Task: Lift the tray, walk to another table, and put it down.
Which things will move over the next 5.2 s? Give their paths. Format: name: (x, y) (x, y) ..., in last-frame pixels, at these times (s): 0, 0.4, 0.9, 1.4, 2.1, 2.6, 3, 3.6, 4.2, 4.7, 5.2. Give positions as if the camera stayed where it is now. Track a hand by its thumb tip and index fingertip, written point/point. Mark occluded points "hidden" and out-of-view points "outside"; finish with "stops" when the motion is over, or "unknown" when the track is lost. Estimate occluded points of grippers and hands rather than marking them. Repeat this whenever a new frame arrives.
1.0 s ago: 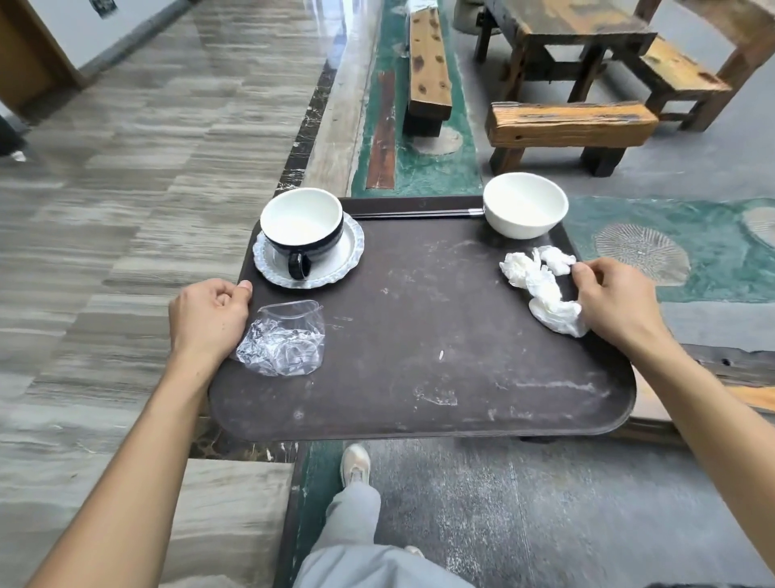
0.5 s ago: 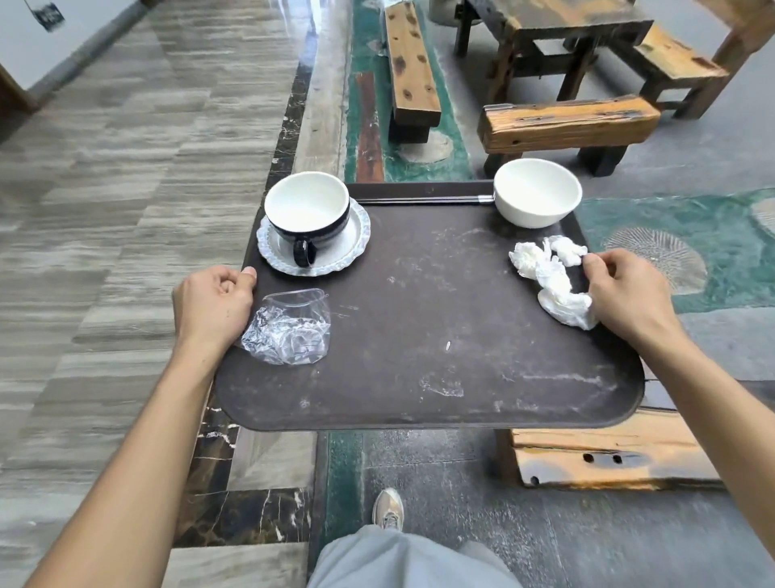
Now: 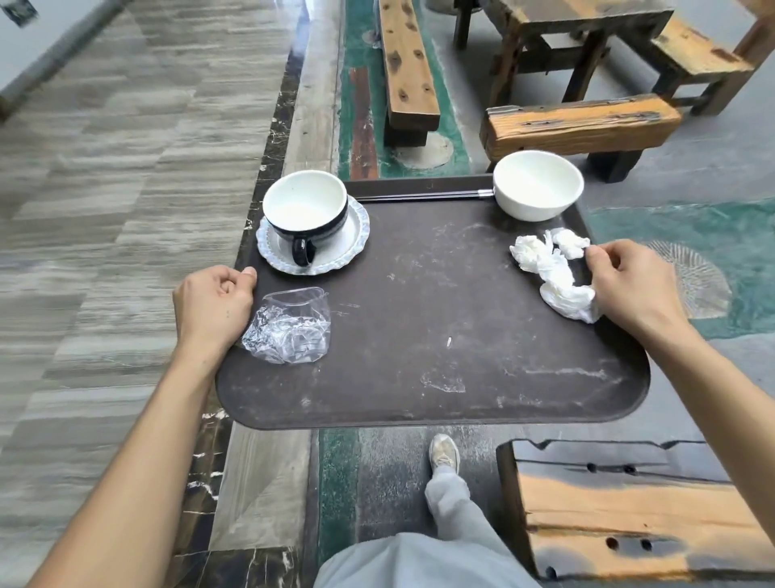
dark brown serving tray with dishes: (431, 302) (458, 201) (442, 122) (434, 58) (488, 20) outside outside outside outside outside outside
left hand: (249, 266)/(250, 289) (307, 183)/(308, 204) (325, 100)/(324, 120) (339, 32)/(337, 50) (407, 7)/(404, 22) outside outside outside outside outside outside
right hand: (593, 244)/(587, 258) (583, 140)/(579, 160) (545, 81)/(542, 100) (526, 28)/(524, 45) outside/(565, 4) outside outside outside outside outside outside

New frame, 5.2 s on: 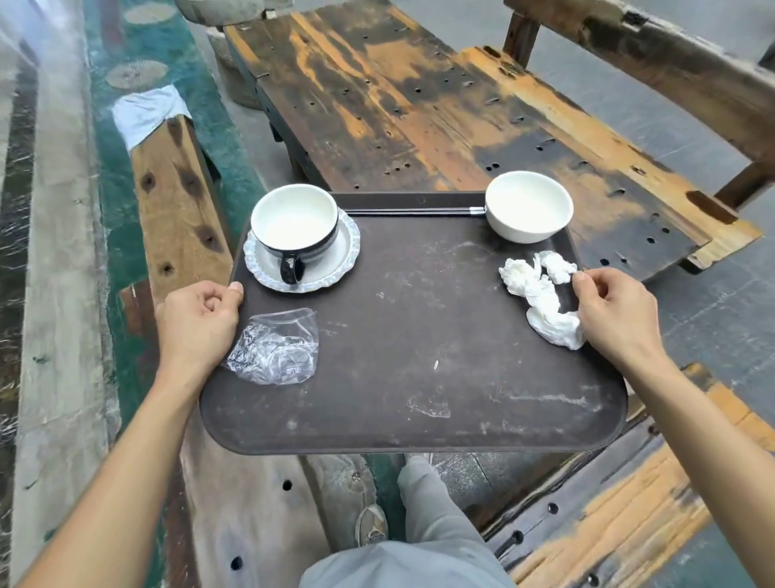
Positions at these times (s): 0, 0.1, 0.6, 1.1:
dark brown serving tray with dishes: (413, 321) (422, 295) (479, 200) (492, 167)
left hand: (236, 280)/(239, 306) (257, 256)/(258, 280) (342, 162)/(341, 185) (390, 113)/(385, 132)
right hand: (584, 272)/(572, 285) (583, 248)/(572, 261) (619, 169)/(609, 183) (627, 171)/(618, 182)

